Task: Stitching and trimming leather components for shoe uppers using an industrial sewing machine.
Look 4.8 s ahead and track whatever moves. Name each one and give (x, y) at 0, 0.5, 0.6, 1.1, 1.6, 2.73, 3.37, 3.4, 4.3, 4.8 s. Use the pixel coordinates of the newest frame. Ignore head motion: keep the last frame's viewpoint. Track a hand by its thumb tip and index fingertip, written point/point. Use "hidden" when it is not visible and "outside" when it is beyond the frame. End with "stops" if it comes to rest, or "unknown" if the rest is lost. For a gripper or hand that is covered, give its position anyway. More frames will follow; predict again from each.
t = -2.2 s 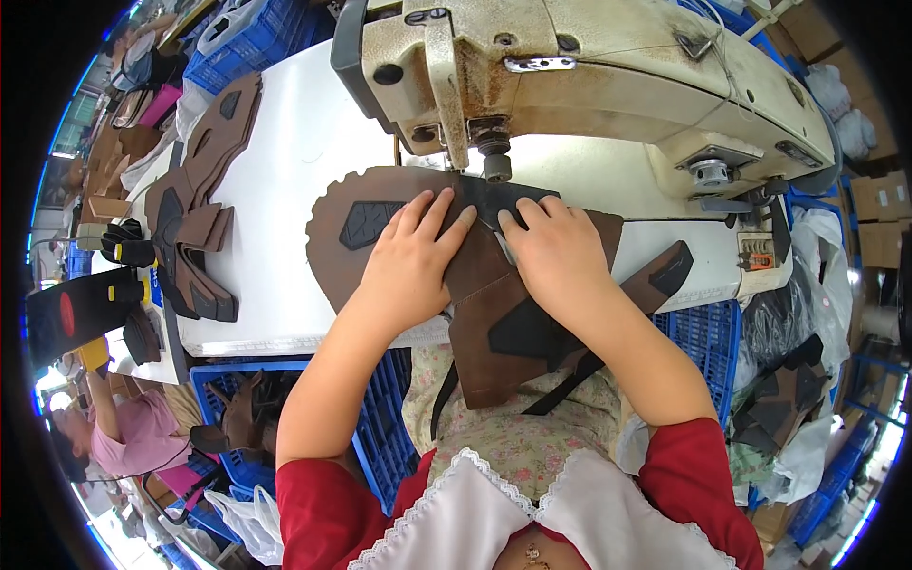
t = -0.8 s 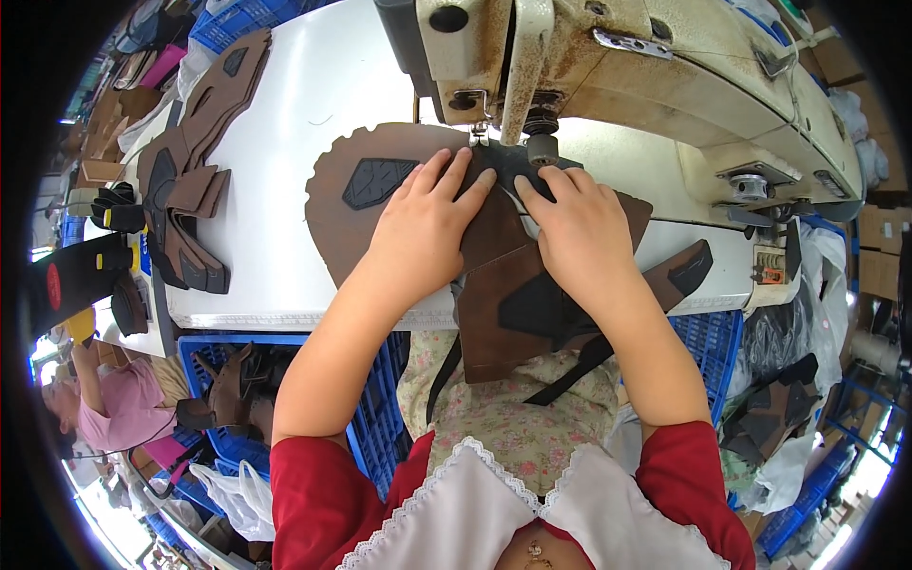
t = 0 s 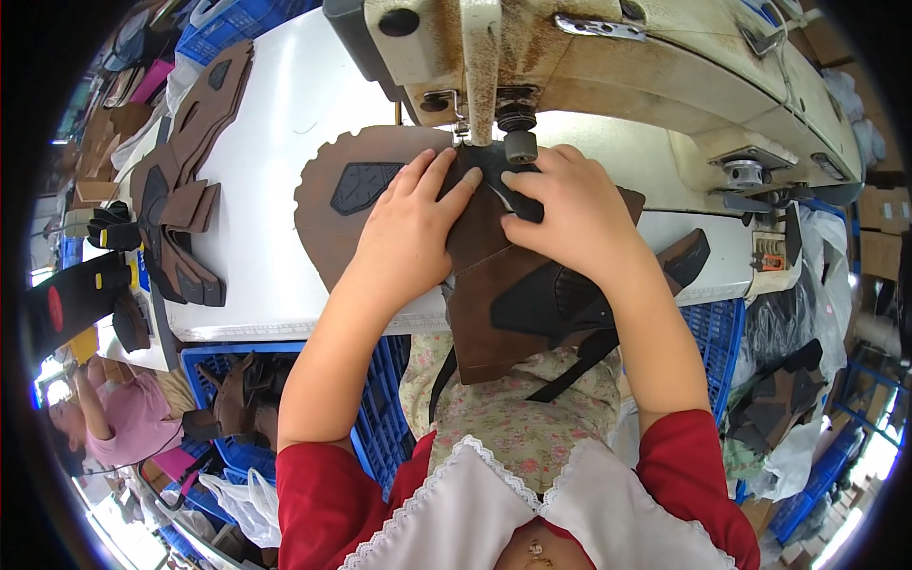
brown and black leather shoe upper: (482, 242) (482, 240) (482, 239) (478, 235) (475, 232) (472, 229) (471, 221) (471, 220) (443, 205) (449, 202)
left hand: (431, 232)/(476, 169) (425, 230)/(472, 168) (426, 227)/(472, 167) (418, 228)/(468, 170) (416, 223)/(463, 173) (408, 231)/(453, 190) (437, 223)/(447, 188) (441, 224)/(447, 190) (409, 183)/(425, 159) (409, 224)/(423, 187)
right hand: (523, 213)/(513, 178) (508, 194)/(493, 170) (507, 193)/(492, 168) (501, 190)/(488, 166) (497, 193)/(487, 170) (518, 211)/(503, 187) (524, 205)/(511, 190) (523, 206)/(510, 191) (481, 197)/(472, 175) (480, 224)/(488, 190)

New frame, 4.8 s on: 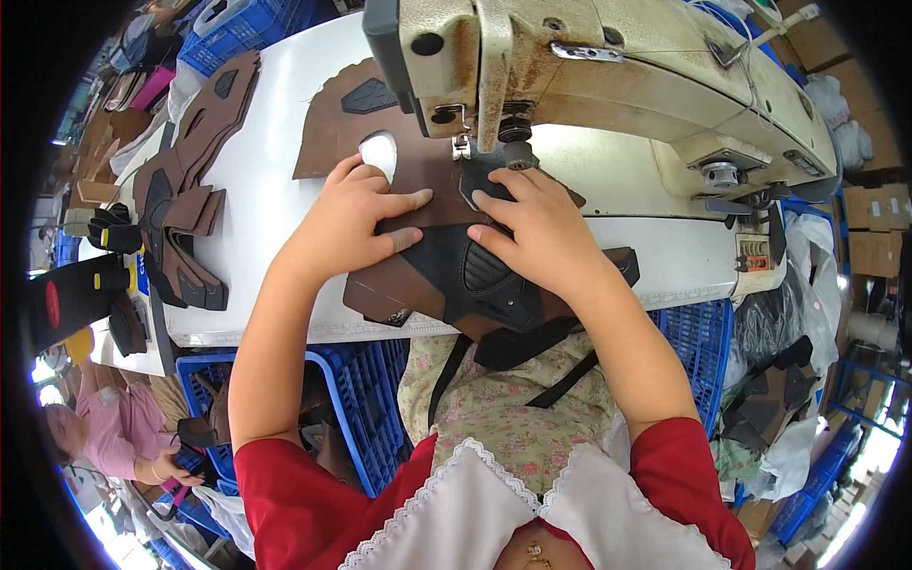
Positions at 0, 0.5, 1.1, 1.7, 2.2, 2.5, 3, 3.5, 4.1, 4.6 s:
brown and black leather shoe upper: (447, 211) (450, 206) (456, 184) (454, 178) (451, 180) (448, 180) (458, 186) (448, 189) stops
left hand: (410, 232)/(423, 197) (423, 223)/(432, 189) (429, 195)/(430, 171) (424, 177)/(430, 156) (410, 165)/(419, 149) (407, 165)/(412, 154) (424, 162)/(435, 149) (411, 158)/(425, 145) (412, 167)/(417, 148) (509, 329)/(555, 255)
right hand: (477, 232)/(484, 200) (479, 231)/(482, 187) (491, 196)/(494, 169) (485, 194)/(488, 162) (475, 204)/(483, 167) (473, 209)/(482, 172) (480, 208)/(492, 174) (465, 223)/(479, 177) (477, 221)/(487, 183) (513, 185)/(491, 179)

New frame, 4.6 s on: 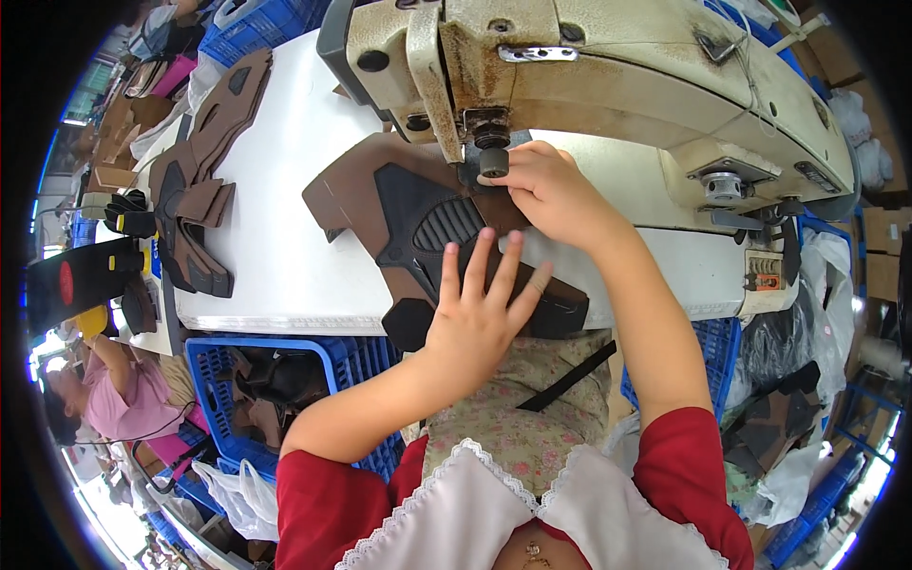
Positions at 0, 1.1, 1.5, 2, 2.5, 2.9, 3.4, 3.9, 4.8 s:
brown and black leather shoe upper: (449, 192) (446, 194) (440, 184) (435, 172) (428, 171) (417, 167) (411, 168) (411, 169) (411, 156)
left hand: (502, 334)/(549, 263) (486, 348)/(530, 315) (487, 333)/(530, 300) (476, 315)/(523, 281) (419, 332)/(456, 288) (481, 225)/(496, 188) (455, 228)/(481, 201) (450, 226)/(476, 208) (442, 208)/(470, 194)
right hand: (511, 189)/(490, 182) (520, 198)/(481, 177) (521, 186)/(479, 164) (511, 176)/(499, 169) (500, 191)/(480, 163) (503, 161)/(485, 158) (503, 171)/(486, 167) (502, 171)/(482, 158) (493, 170)/(482, 150)

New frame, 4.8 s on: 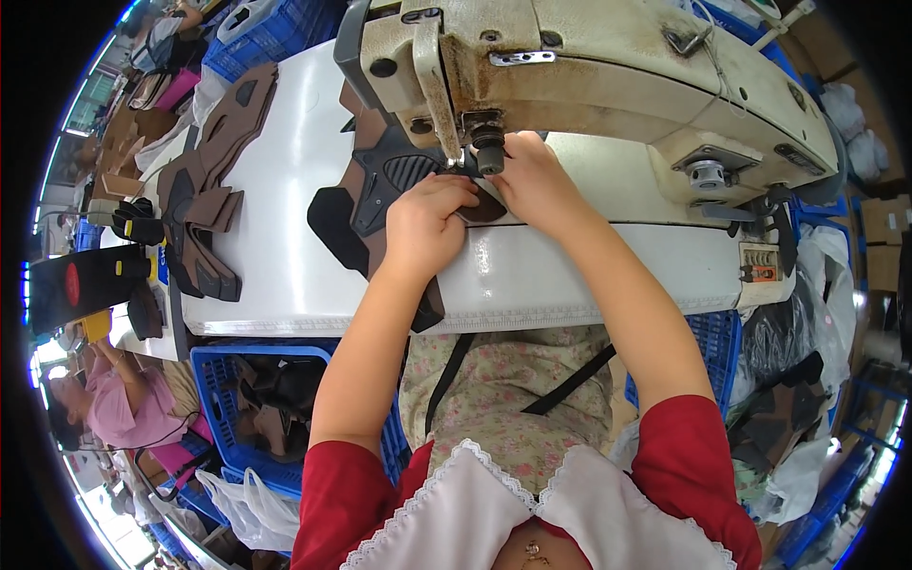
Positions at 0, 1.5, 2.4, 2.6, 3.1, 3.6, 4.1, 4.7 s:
brown and black leather shoe upper: (413, 164) (417, 150) (409, 143) (408, 145) (393, 154) stops
left hand: (444, 212)/(469, 198) (434, 203)/(463, 196) (432, 215)/(448, 176) (433, 208)/(448, 171) (413, 209)/(439, 182) stops
right hand: (491, 176)/(481, 157) (605, 107)/(601, 81) (505, 224)/(496, 183) (499, 220)/(486, 183) (493, 205)/(477, 186) (497, 205)/(479, 181) stops

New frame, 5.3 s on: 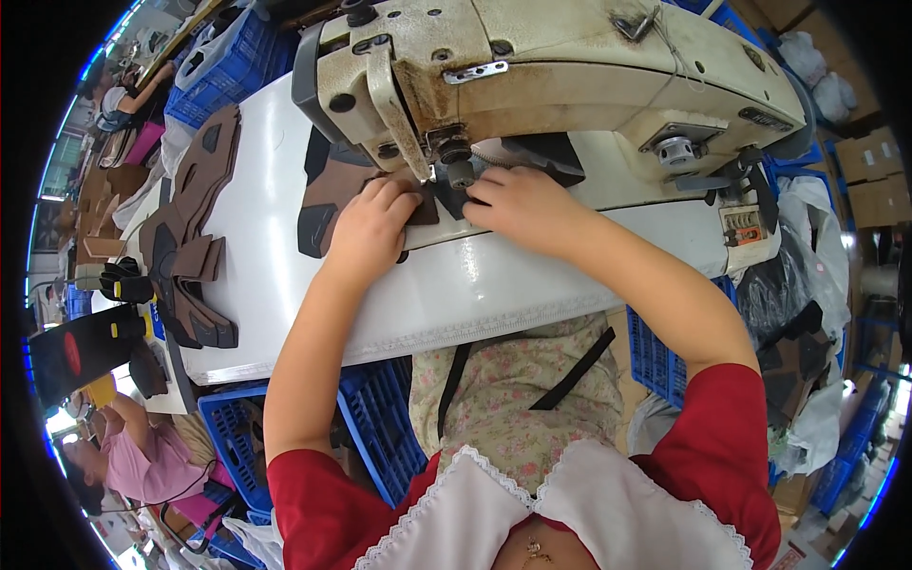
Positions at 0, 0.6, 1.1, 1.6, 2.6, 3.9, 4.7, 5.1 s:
brown and black leather shoe upper: (363, 171) (350, 162) (346, 157) (344, 156) (337, 152) (329, 152) (324, 155) (323, 157)
left hand: (389, 224)/(413, 196) (378, 203)/(401, 186) (378, 198)/(400, 183) (382, 194)/(402, 182) (389, 196)/(408, 183) (386, 186)/(406, 169) stops
right hand: (489, 219)/(476, 210) (476, 216)/(470, 203) (472, 213)/(472, 207) (464, 207)/(460, 194) (461, 194)/(459, 189) (444, 184)/(455, 180) (442, 185)/(448, 179) (454, 192)/(453, 185)

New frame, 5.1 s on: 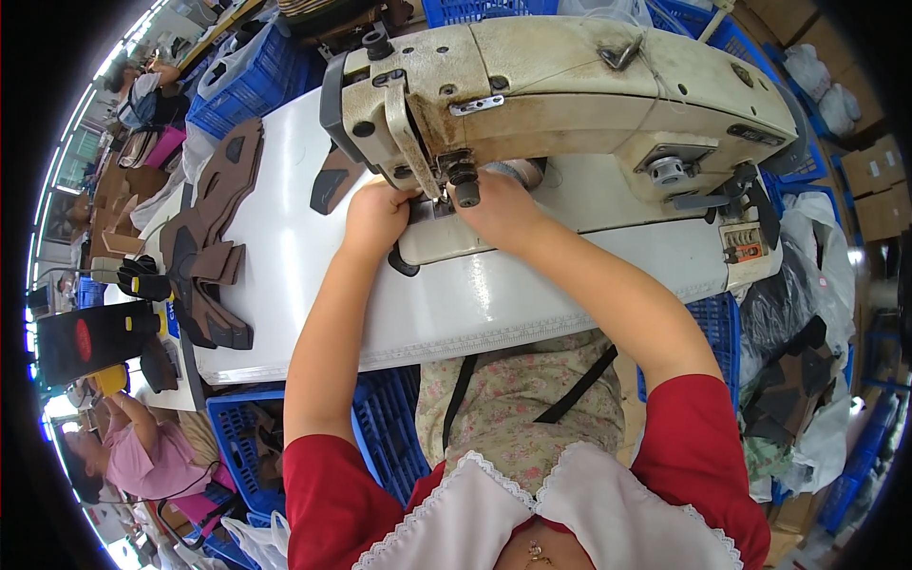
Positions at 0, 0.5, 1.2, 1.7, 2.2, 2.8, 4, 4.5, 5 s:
brown and black leather shoe upper: (342, 174) (345, 174) (339, 178) (387, 185) (339, 202) (341, 206) (352, 186) (321, 200) (315, 199)
orange thread snips: (744, 252) (744, 252) (744, 252) (741, 253) (741, 256) (609, 330) (448, 259) (453, 254) (397, 211)
left hand: (397, 204)/(421, 187) (394, 204)/(415, 189) (395, 202)/(416, 187) (383, 201)/(402, 188) (399, 216)/(405, 207) (410, 234)/(398, 210) (440, 227)/(429, 184) (374, 234)/(364, 196) (360, 238)/(357, 200)
right hand: (465, 212)/(464, 205) (802, 162)/(801, 157) (756, 64)/(770, 88) (758, 247)/(757, 238) (742, 262)/(742, 251) (610, 307)/(593, 294) (428, 245)/(415, 204) (460, 269)/(447, 227) (407, 219)/(404, 191)

